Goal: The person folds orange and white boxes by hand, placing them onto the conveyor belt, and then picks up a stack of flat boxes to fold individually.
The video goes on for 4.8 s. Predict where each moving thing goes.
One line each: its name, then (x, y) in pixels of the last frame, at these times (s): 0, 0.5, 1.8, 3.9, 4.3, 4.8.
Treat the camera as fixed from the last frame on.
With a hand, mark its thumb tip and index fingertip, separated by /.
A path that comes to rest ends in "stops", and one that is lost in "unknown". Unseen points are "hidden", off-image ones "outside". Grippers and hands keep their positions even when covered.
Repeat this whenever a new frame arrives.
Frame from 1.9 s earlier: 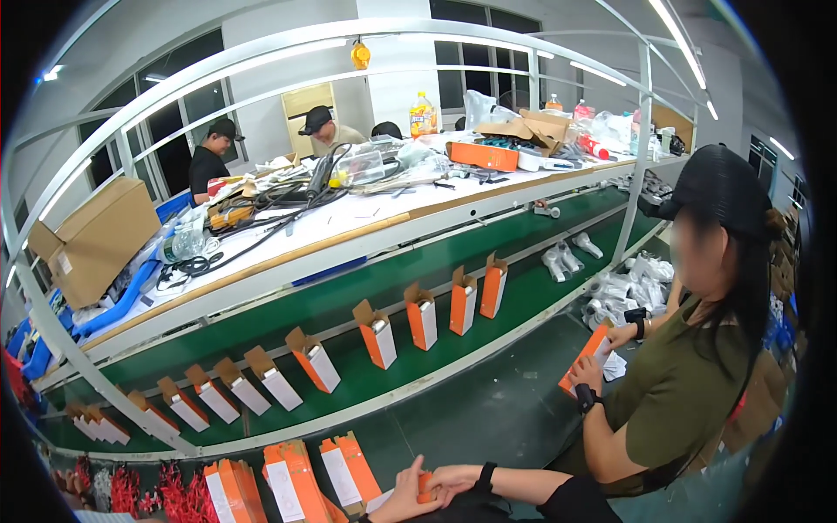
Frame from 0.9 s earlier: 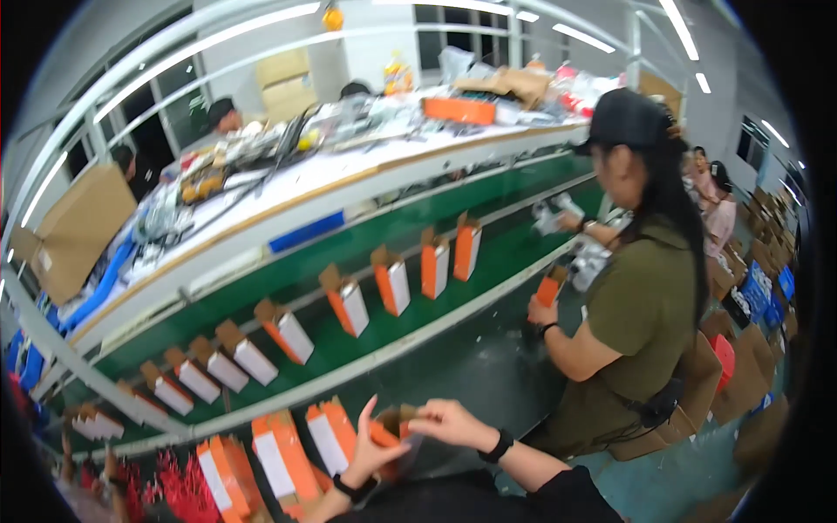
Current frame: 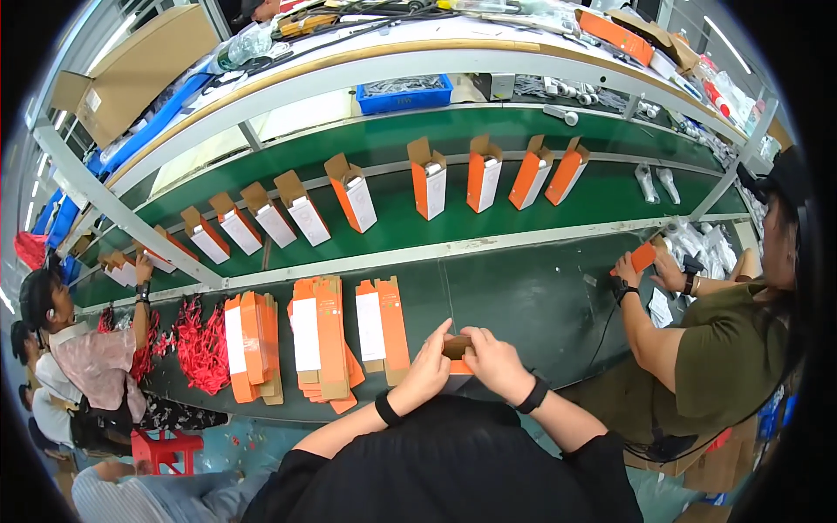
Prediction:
orange and white box: (456, 361) (452, 361) (565, 301) (599, 294) stops
orange and white box: (379, 326) (379, 326) (388, 319) (511, 348) (539, 329) (541, 331)
left hand: (441, 358)/(448, 323) (439, 357)/(443, 321) (419, 350)/(373, 322) (464, 340)/(458, 317) (498, 343)/(498, 320) (496, 350)/(507, 315)
right hand: (466, 351)/(467, 331) (454, 354)/(453, 338) (540, 308)/(550, 288) (494, 325)/(500, 320) (519, 336)/(520, 330) (517, 340)/(519, 324)

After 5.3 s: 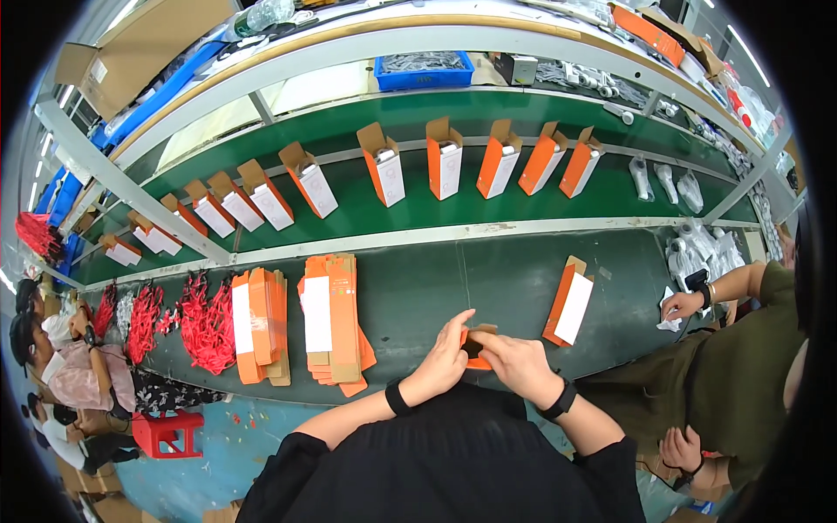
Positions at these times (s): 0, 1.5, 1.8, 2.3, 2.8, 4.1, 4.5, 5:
orange and white box: (479, 353) (517, 348) (501, 361) (589, 284) hidden hidden (630, 297) (630, 297)
orange and white box: (331, 315) (331, 315) (331, 315) (366, 295) (430, 313) hidden (487, 335) (482, 342)
left hand: (459, 353)/(471, 312) (478, 349)/(479, 311) (502, 374)/(508, 334) (398, 308)/(346, 280) (440, 352)/(419, 284) (519, 327)/(519, 300) (471, 334)/(478, 313) (464, 342)/(469, 309)
right hand: (492, 349)/(492, 345) (493, 342)/(487, 328) (511, 334)/(503, 324) (587, 303)/(600, 289) (471, 275)/(465, 277) (519, 314)/(518, 301) (497, 325)/(488, 312) (485, 342)/(495, 309)

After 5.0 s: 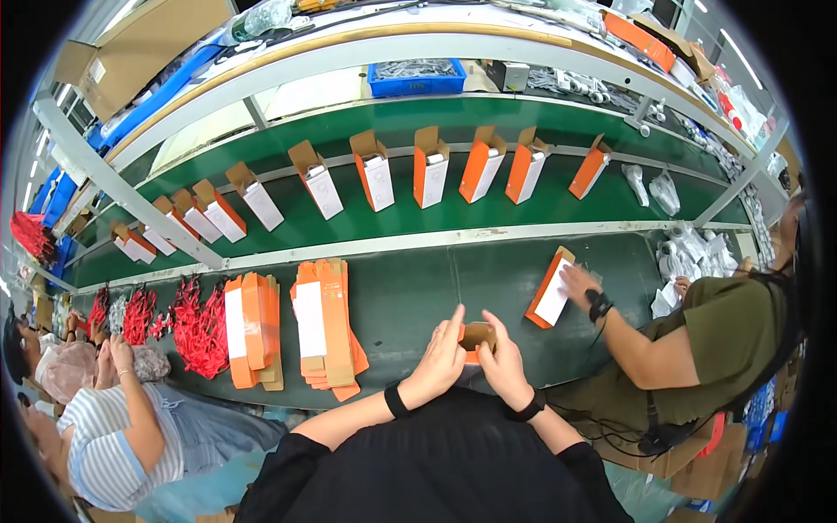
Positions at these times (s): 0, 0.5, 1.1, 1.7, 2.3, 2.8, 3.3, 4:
orange and white box: (476, 345) (463, 358) (468, 352) (445, 359) (515, 286) (598, 280) stops
orange and white box: (322, 320) (322, 320) (322, 320) (323, 315) (331, 302) (467, 330) (487, 347) (511, 345)
left hand: (458, 346)/(463, 312) (456, 346)/(462, 311) (474, 374)/(466, 323) (357, 326)/(306, 299) (369, 334)/(312, 291) (472, 372)/(460, 307) (479, 385)/(491, 321) (482, 364)/(475, 312)
right hand: (479, 345)/(488, 313) (471, 349)/(465, 326) (472, 354)/(481, 345) (514, 323)/(505, 309) (509, 312)/(531, 273) (499, 314)/(493, 328) (507, 350)/(499, 353) (502, 332)/(505, 322)

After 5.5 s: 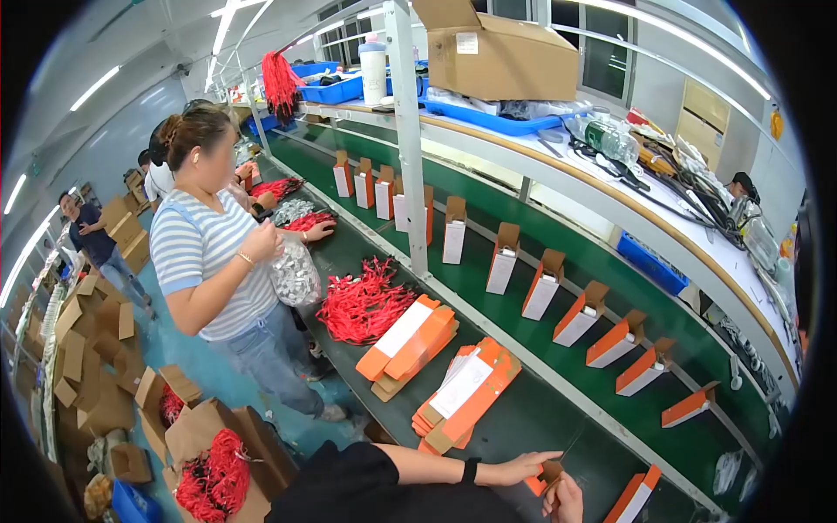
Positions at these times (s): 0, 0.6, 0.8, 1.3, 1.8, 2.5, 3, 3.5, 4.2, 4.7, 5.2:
orange and white box: (545, 479) (535, 488) (540, 483) (552, 483) (615, 499) stops
orange and white box: (471, 392) (471, 392) (471, 392) (471, 392) (481, 392) (544, 472) (545, 489) (550, 496) (531, 476) (527, 468) (521, 468)
left hand: (537, 472)/(560, 453) (529, 482)/(555, 472) (526, 481)/(548, 463) (533, 504)/(561, 481) (475, 420)/(462, 370) (501, 492)/(538, 447) (530, 491)/(554, 474) (523, 485)/(546, 450) (520, 460)/(536, 454) (514, 452)/(540, 437) (519, 455)/(538, 430)
right hand: (558, 481)/(555, 478) (543, 490)/(546, 478) (537, 489)/(543, 476) (566, 484)/(555, 476) (592, 510)/(609, 511) (546, 468)/(539, 478) (528, 483)/(529, 483) (553, 330)/(568, 309) (534, 467)/(552, 447) (527, 464)/(547, 449) (521, 458)/(534, 442)

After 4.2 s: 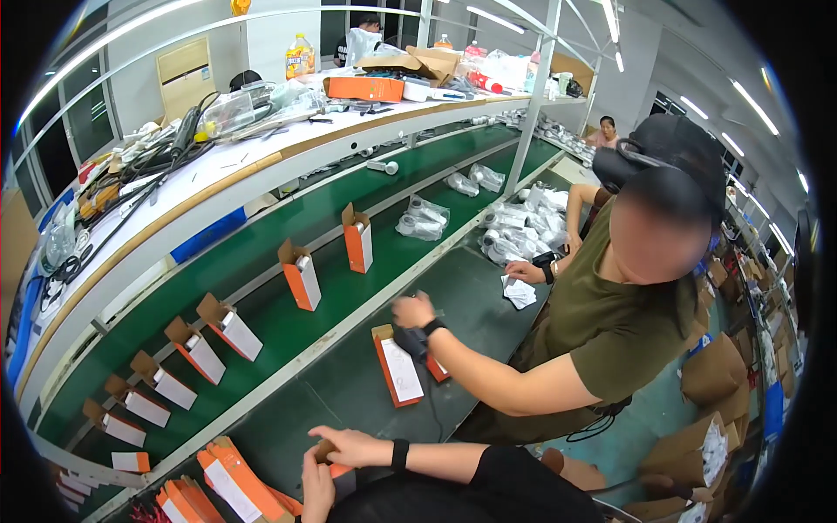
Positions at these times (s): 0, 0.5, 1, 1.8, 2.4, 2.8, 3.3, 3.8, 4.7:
orange and white box: (333, 468) (325, 469) (322, 476) (341, 469) (352, 390) (391, 354) stops
orange and white box: (241, 485) (241, 485) (241, 485) (241, 485) (241, 485) (231, 473) (338, 455) (345, 457) (321, 472)
left hand: (321, 466)/(320, 447) (313, 468)/(302, 440) (313, 469)/(293, 442) (365, 476)/(335, 453) (298, 467)/(244, 457) (279, 485)/(225, 476) (349, 479)/(304, 445) (354, 480)/(314, 443) (330, 468)/(318, 440)
right hand: (333, 452)/(316, 430) (326, 460)/(317, 434) (319, 465)/(304, 449) (344, 460)/(341, 459) (371, 388)/(364, 379) (337, 407)/(333, 388) (341, 437)/(327, 433) (356, 432)/(344, 428) (351, 450)/(334, 432)

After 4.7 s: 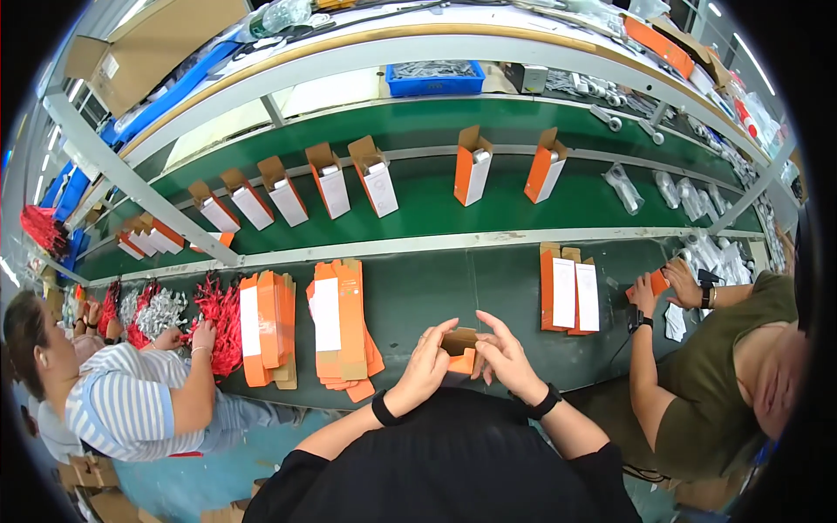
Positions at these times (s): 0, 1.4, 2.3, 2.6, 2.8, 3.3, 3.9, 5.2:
orange and white box: (459, 354) (462, 365) hidden hidden hidden hidden hidden (524, 300)
orange and white box: (339, 318) (339, 318) (364, 309) (412, 327) (417, 324) (418, 345) (457, 349) (410, 359)
left hand: (444, 353)/(456, 321) (476, 391)/(468, 348) (398, 339)/(360, 291) (438, 366)/(415, 302) (461, 363)/(445, 298) (458, 356)/(473, 323) (474, 370)/(482, 312) (408, 353)/(408, 317)
right hand: (477, 350)/(473, 323) (483, 330)/(474, 342) (465, 268)/(465, 264) (465, 294)/(464, 302) (495, 291)/(496, 300) (515, 324)/(506, 315) (502, 329)/(492, 321) (425, 350)/(424, 320)

